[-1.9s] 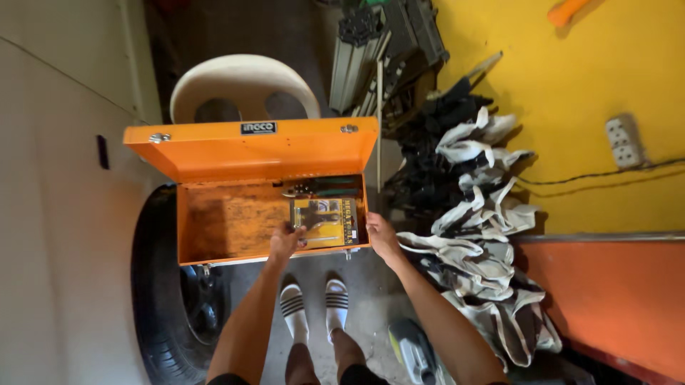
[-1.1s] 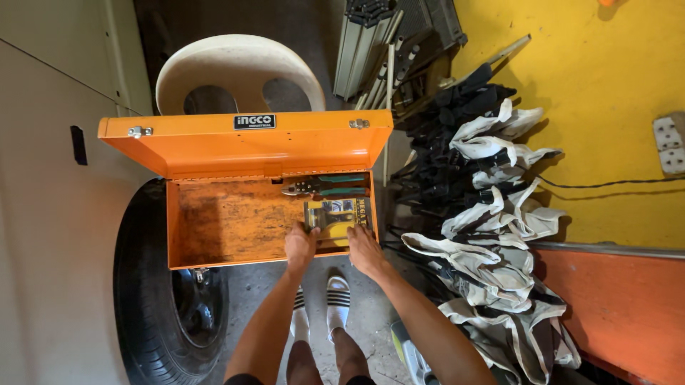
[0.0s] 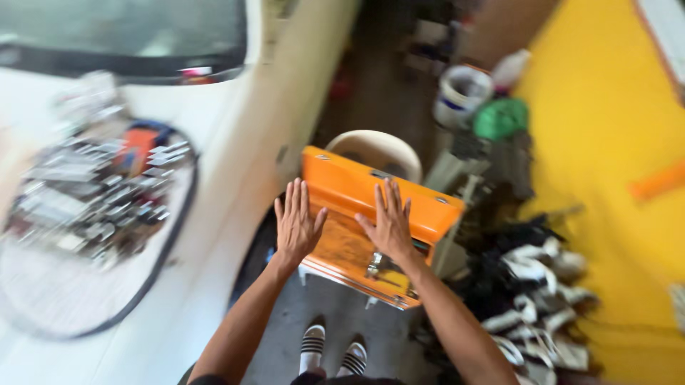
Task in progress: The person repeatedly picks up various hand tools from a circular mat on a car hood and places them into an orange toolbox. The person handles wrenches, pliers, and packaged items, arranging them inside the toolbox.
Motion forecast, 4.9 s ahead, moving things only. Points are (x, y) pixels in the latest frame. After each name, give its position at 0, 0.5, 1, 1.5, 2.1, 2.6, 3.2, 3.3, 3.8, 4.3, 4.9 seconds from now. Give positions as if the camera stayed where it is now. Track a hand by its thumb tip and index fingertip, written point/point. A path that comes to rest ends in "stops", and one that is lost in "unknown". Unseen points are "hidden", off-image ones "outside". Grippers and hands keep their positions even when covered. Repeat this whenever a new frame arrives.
long L-shaped socket wrench: hidden (65, 242) (65, 242) (65, 242) (58, 233) (24, 213) (257, 197) (292, 206) (398, 241) (421, 245) (390, 210)
left hand: (325, 211)/(302, 184) (187, 242)/(174, 230) (86, 259)/(90, 252) (99, 257)/(100, 246) (99, 247)/(115, 240) (47, 216)/(71, 213) (229, 215)/(222, 209) (255, 216)/(251, 209) (361, 230)/(365, 226) (378, 257)/(381, 250) (400, 211)/(403, 212)
right hand: (357, 218)/(380, 185) (245, 242)/(245, 221) (147, 243)/(142, 233) (106, 240)/(101, 221) (96, 251)/(91, 242) (104, 255)/(106, 244) (303, 174)/(293, 177) (353, 184)/(343, 190) (439, 242)/(430, 241) (455, 237)/(451, 233) (430, 240)/(419, 244)

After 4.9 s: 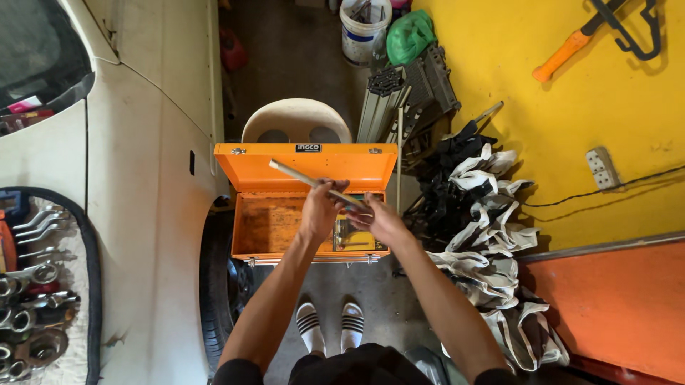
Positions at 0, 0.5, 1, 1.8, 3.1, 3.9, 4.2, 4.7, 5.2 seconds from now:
long L-shaped socket wrench: (317, 185) (352, 187) (365, 221) (360, 250) hidden hidden hidden hidden hidden
left hand: (328, 181)/(331, 181) (304, 184)/(306, 182) (336, 229)/(338, 223) (335, 253)/(340, 249) (247, 212)/(210, 194) outside outside outside outside
right hand: (370, 195)/(362, 203) (406, 175)/(396, 173) (390, 206)/(390, 199) (385, 233)/(386, 227) (305, 204)/(312, 168) (88, 361)/(76, 347) outside/(17, 380) outside outside

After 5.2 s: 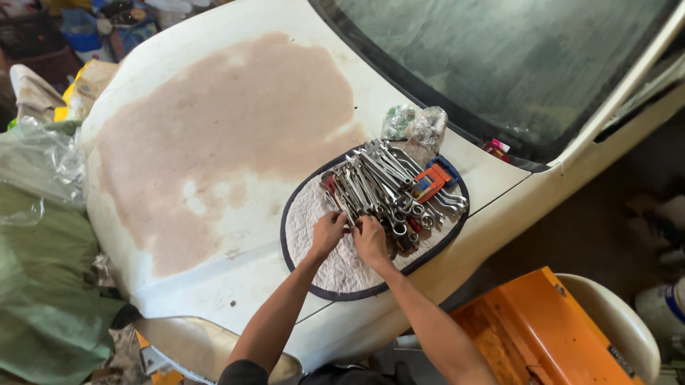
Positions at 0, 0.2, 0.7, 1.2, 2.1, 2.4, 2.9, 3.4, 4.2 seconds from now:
small silver wrench: (344, 205) (341, 207) (319, 226) (327, 238) (317, 238) (317, 238) (317, 238) (317, 238) hidden
small silver ring wrench: hidden hidden hidden hidden (328, 183) (322, 191) (293, 224) (301, 227) (309, 224)
left hand: (344, 213)/(345, 218) (345, 214)/(342, 217) (318, 224)/(317, 226) (324, 221)/(319, 223) (338, 190)/(328, 187) (333, 191)/(332, 190) (297, 223)/(296, 224) (305, 222)/(299, 225) (336, 212)/(336, 208)
right hand: (353, 226)/(358, 223) (348, 229)/(352, 226) (357, 223)/(359, 218) (351, 209)/(357, 206) (345, 223)/(344, 217) (340, 208)/(345, 206) (322, 233)/(327, 229) (330, 234)/(334, 232) (348, 206)/(350, 208)

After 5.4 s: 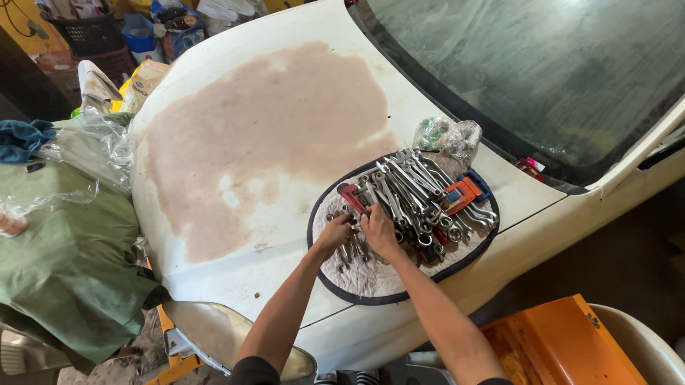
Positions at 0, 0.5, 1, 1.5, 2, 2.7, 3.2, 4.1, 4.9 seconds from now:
red pipe wrench: (354, 200) (354, 205) (363, 217) (359, 226) (363, 235) (555, 380) outside outside outside
silver combination wrench: (354, 226) (349, 226) (342, 224) (325, 230) hidden hidden hidden hidden hidden
left hand: (348, 224)/(357, 217) (354, 232)/(362, 232) (345, 232)/(350, 233) (335, 237)/(335, 233) (345, 219)/(354, 219) (540, 359)/(543, 351) outside outside outside
right hand: (363, 216)/(371, 211) (364, 221)/(372, 218) (373, 238)/(381, 231) (370, 247)/(378, 239) (372, 259)/(379, 250) outside outside outside outside

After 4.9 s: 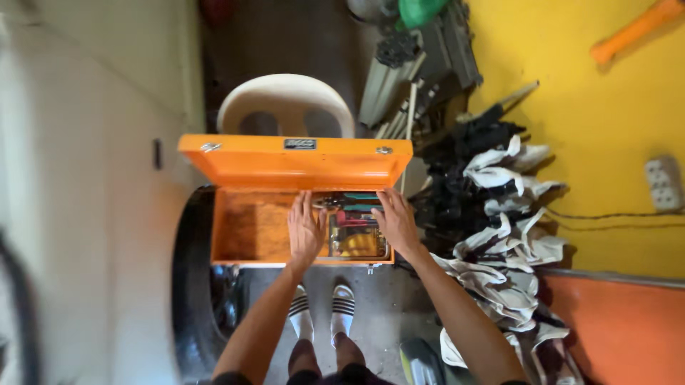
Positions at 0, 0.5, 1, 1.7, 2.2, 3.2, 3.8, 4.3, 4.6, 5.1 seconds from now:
left hand: (324, 211)/(308, 192) (193, 265)/(164, 248) outside outside outside outside outside outside outside outside
right hand: (373, 211)/(380, 192) (262, 238)/(262, 210) (35, 384)/(18, 367) outside outside outside outside outside outside outside

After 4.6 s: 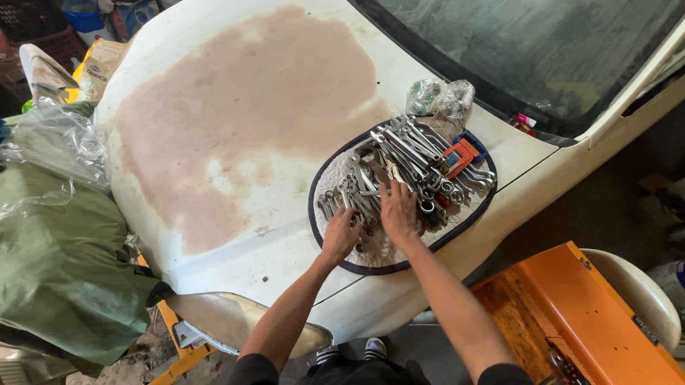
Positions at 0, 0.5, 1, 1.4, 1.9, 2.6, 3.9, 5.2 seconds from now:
large rusty ring wrench: (396, 200) (396, 200) (396, 200) (396, 200) (396, 200) hidden hidden (471, 245)
large silver combination wrench: (367, 184) (373, 202) (364, 195) (379, 197) (372, 187) (369, 191) (374, 211) hidden
left hand: (361, 223)/(357, 214) (362, 219)/(363, 208) (356, 218)/(355, 206) (323, 231)/(313, 211) (347, 210)/(345, 194) (364, 204)/(368, 194) (354, 235)/(351, 203) (462, 249)/(466, 250)
right hand: (385, 194)/(384, 183) (384, 194)/(386, 195) (364, 216)/(364, 212) (351, 221)/(351, 205) (375, 194)/(377, 187) (381, 182)/(382, 179) (373, 182)/(373, 173) (455, 289)/(476, 276)

